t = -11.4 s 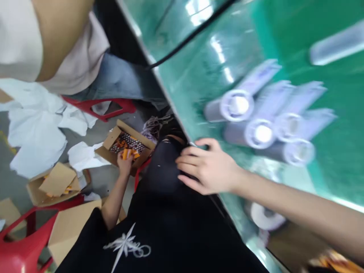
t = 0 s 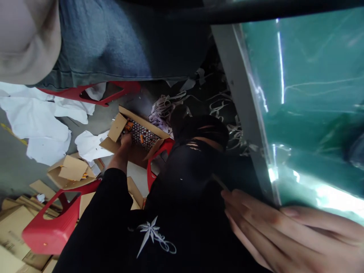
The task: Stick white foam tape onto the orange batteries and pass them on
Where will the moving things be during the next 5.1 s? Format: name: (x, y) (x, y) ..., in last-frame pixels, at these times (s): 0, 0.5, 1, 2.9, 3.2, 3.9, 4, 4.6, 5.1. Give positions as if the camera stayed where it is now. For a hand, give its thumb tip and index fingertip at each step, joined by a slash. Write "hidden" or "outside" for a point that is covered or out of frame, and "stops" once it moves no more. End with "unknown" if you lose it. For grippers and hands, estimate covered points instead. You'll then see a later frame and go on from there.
bunch of orange batteries: (127, 130) (128, 135) (127, 134) (130, 155) (132, 172) hidden hidden hidden hidden
left hand: (135, 138)/(132, 135) (134, 144)/(135, 144) (134, 143)/(135, 140) (132, 153)/(129, 150) (131, 171)/(127, 170) unknown

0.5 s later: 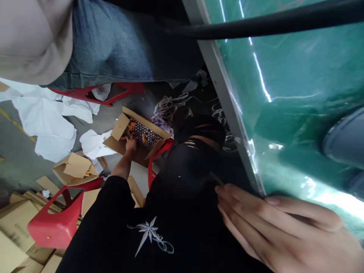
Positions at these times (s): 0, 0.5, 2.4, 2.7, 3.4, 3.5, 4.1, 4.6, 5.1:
bunch of orange batteries: (131, 133) (130, 133) (132, 152) (133, 168) hidden hidden hidden hidden hidden
left hand: (136, 142)/(138, 143) (137, 142)/(138, 139) (134, 151)/(131, 148) (132, 167)/(129, 166) unknown

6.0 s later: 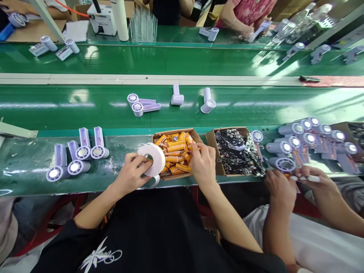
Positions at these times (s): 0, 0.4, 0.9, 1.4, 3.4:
white foam tape roll: (151, 159) (156, 162) (156, 159) (132, 165) (133, 165)
orange battery: (193, 145) (183, 154) (176, 154) hidden (245, 171)
pair of lilac handheld fan housings: (142, 105) (142, 105) (142, 105) (142, 105) (120, 140)
left hand: (151, 171)/(153, 163) (146, 168)/(158, 167) (148, 164)/(155, 164) (137, 181)/(139, 171) (120, 150)/(126, 136)
right hand: (194, 152)/(189, 142) (183, 159)/(183, 151) (171, 164)/(173, 146) unknown

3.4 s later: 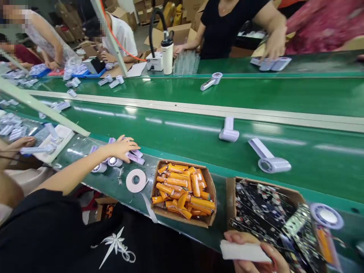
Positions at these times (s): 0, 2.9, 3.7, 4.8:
orange battery: (245, 253) hidden (211, 237) (165, 144)
lilac handheld fan housing: (269, 159) (164, 138) (180, 142) (175, 144)
pair of lilac handheld fan housings: (131, 154) (123, 150) stops
left hand: (129, 162)/(138, 152) (174, 140)/(169, 146) (181, 144)/(183, 142) (180, 137)/(182, 138)

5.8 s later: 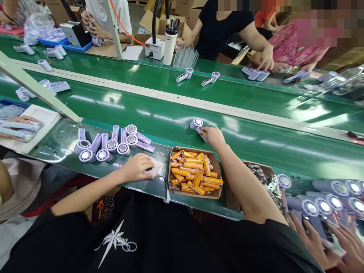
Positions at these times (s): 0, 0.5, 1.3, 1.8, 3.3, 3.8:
white foam tape roll: (150, 167) (150, 166) (156, 166) (157, 166) (165, 162) (158, 196)
orange battery: hidden hidden hidden (192, 175) (182, 166) (219, 162)
left hand: (155, 174)/(155, 166) (141, 171)/(148, 170) (146, 170)/(157, 169) (147, 168)/(158, 169) (157, 167)/(166, 166) (159, 204)/(159, 189)
right hand: (201, 132)/(201, 130) (163, 191)/(162, 182) (180, 179)/(176, 179) (181, 176)/(180, 174) (176, 171)/(179, 164) (213, 164)/(216, 161)

